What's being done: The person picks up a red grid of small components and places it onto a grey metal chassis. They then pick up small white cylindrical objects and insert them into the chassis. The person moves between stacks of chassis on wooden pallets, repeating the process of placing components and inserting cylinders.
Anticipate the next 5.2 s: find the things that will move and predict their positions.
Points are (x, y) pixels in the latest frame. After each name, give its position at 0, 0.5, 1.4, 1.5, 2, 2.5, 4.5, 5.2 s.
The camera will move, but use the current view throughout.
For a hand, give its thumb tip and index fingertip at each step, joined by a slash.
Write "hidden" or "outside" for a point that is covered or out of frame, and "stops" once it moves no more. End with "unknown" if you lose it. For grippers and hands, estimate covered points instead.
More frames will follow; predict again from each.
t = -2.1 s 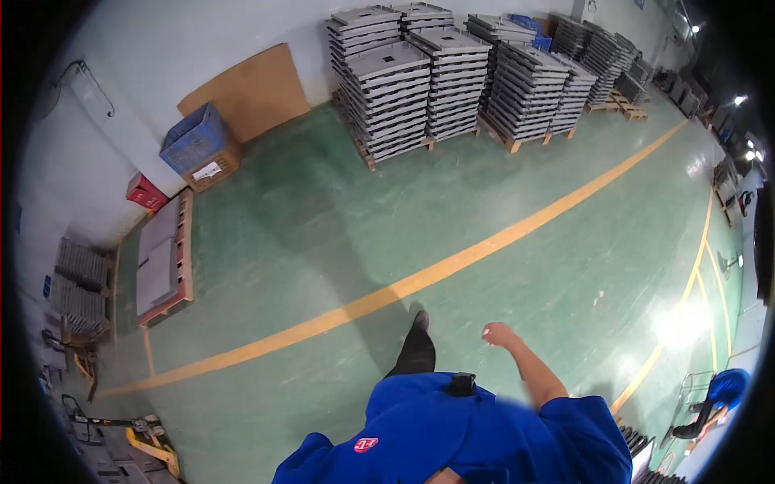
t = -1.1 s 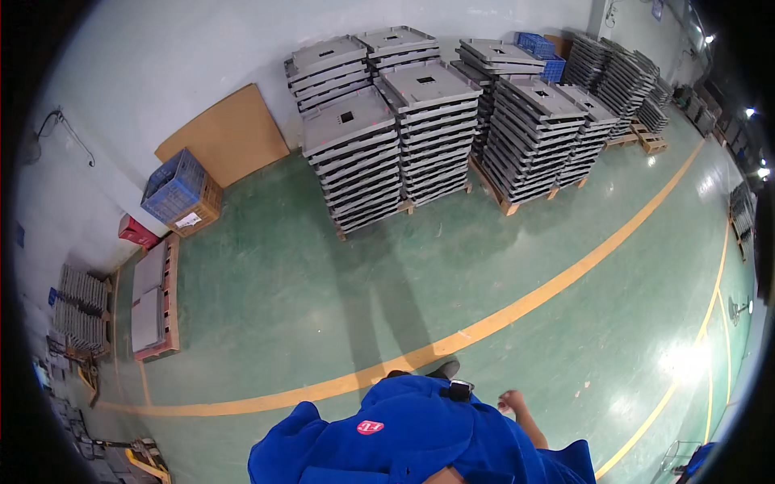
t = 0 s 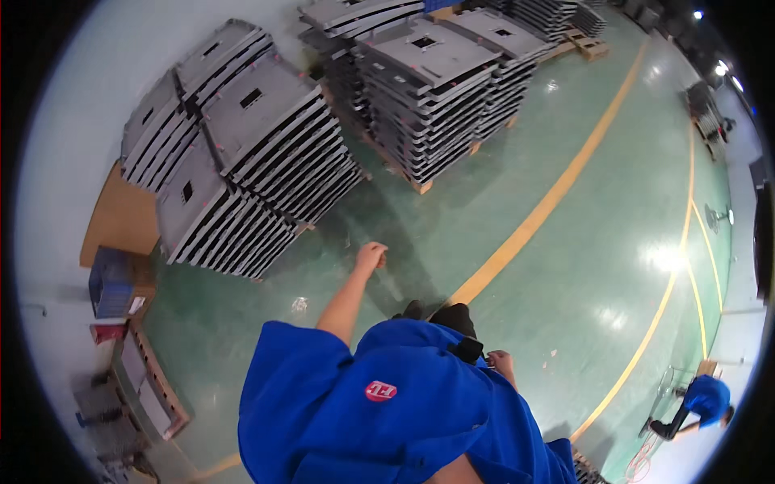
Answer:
left hand: (386, 249)/(387, 251) (438, 199)/(440, 202) (442, 94)/(443, 95) (441, 93)/(442, 95) (435, 94)/(437, 95) (305, 104)/(307, 107) (405, 199)/(399, 201) (421, 158)/(422, 161)
right hand: (492, 355)/(489, 357) (542, 288)/(543, 292) (559, 198)/(558, 202) (554, 184)/(553, 188) (529, 155)/(527, 159) (544, 159)/(543, 163) (535, 174)/(535, 175) (527, 169)/(526, 169)

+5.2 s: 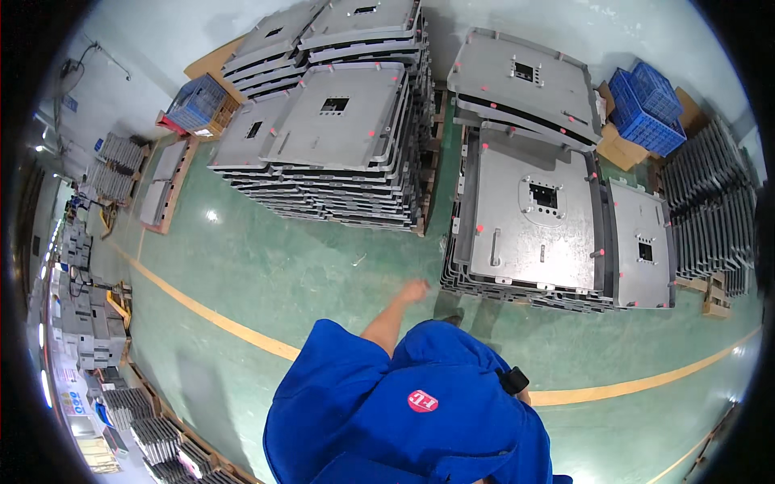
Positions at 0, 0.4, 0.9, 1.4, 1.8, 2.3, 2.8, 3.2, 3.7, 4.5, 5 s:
left hand: (427, 287)/(429, 288) (413, 301)/(413, 302) (424, 322)/(424, 320) (410, 317)/(408, 319) (417, 317)/(416, 317) (419, 322)/(417, 330) (433, 342)/(436, 339) (480, 355)/(479, 355) (626, 348)/(633, 345) unknown
right hand: (504, 379)/(504, 377) (502, 385)/(504, 384) (503, 384)/(504, 383) (512, 389)/(512, 389) (520, 380)/(520, 380) (532, 371)/(532, 372) (602, 394)/(603, 394) (502, 465)/(499, 466) (563, 436)/(559, 436) (585, 430)/(582, 430) (670, 400)/(666, 401)

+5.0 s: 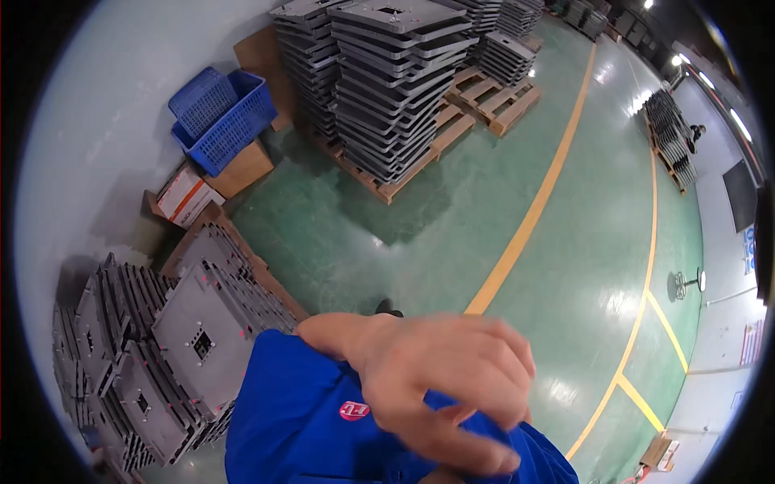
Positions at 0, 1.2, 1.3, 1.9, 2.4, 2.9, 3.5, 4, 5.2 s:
handful of small white cylinders: hidden (393, 22) (393, 22) (393, 22) (393, 22) (398, 25) (394, 25) (392, 25) (369, 30)
left hand: (490, 427)/(493, 435) (391, 16)/(386, 10) (389, 18)/(384, 11) (380, 31)/(376, 20) (382, 32)/(381, 20) (401, 29)/(392, 19) (401, 24)/(391, 20) (390, 25)/(387, 22) (360, 23)/(365, 20)
right hand: (489, 342)/(486, 346) (532, 206)/(532, 211) (534, 189)/(533, 193) (468, 18)/(464, 16) (423, 25)/(417, 20) (409, 27)/(400, 20) (402, 28)/(396, 23) (402, 25)/(398, 23) (411, 30)/(402, 27)

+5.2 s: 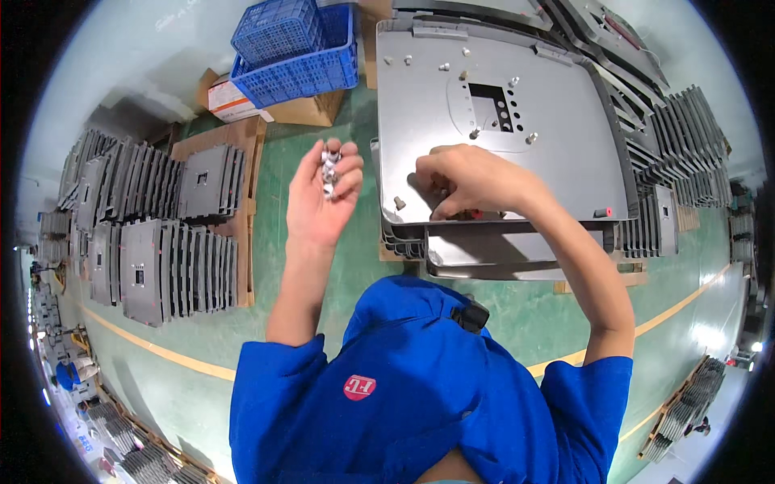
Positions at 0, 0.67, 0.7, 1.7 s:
handful of small white cylinders: (329, 173) (358, 194) (354, 197) (433, 190)
few small white cylinders: (443, 191) (426, 175) (420, 176) (468, 212)
left hand: (320, 144)/(331, 146) (344, 171)/(353, 175) (345, 170)/(355, 174) (444, 174)/(436, 173)
right hand: (446, 212)/(440, 185) (432, 190)/(427, 178) (428, 187)/(424, 175) (475, 227)/(467, 207)

